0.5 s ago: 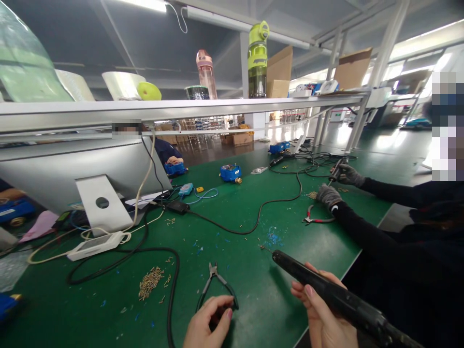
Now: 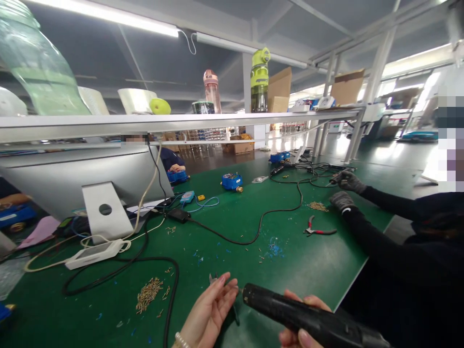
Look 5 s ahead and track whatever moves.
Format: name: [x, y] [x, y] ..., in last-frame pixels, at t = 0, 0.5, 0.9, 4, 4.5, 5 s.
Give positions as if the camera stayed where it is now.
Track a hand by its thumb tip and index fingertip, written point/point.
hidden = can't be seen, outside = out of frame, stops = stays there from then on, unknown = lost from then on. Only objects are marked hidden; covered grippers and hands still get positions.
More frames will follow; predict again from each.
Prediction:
black electric screwdriver: [335, 310] [334, 308] [330, 290] [337, 303] hidden hidden
left hand: [226, 282]/[228, 276] [162, 276]/[161, 271] [157, 278]/[157, 275] [241, 287]/[237, 272] [229, 281]/[229, 283] [188, 282]/[187, 283]

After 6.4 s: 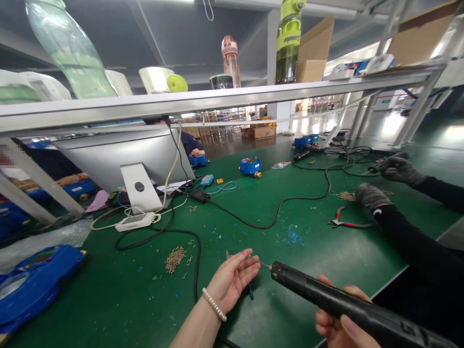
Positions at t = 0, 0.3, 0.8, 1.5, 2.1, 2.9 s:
black electric screwdriver: hidden [348, 299] [343, 278] [329, 285] [328, 275] [306, 243]
left hand: [247, 253]/[250, 252] [227, 255]/[227, 250] [190, 254]/[188, 250] [224, 252]/[224, 249] [214, 249]/[214, 244] [185, 250]/[185, 245]

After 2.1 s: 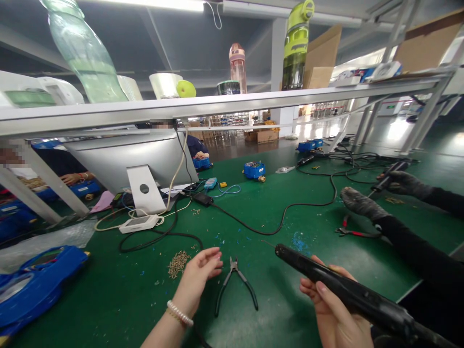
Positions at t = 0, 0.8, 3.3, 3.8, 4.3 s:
black electric screwdriver: [339, 288] [315, 252] hidden hidden hidden
black power cable: [201, 246] [201, 246] [181, 249] [148, 287] [169, 239]
left hand: [218, 255]/[218, 250] [188, 255]/[188, 249] [205, 230]/[202, 231] [203, 344]/[205, 319] [196, 234]/[197, 232]
right hand: [321, 280]/[328, 266] [299, 246]/[310, 238] unknown

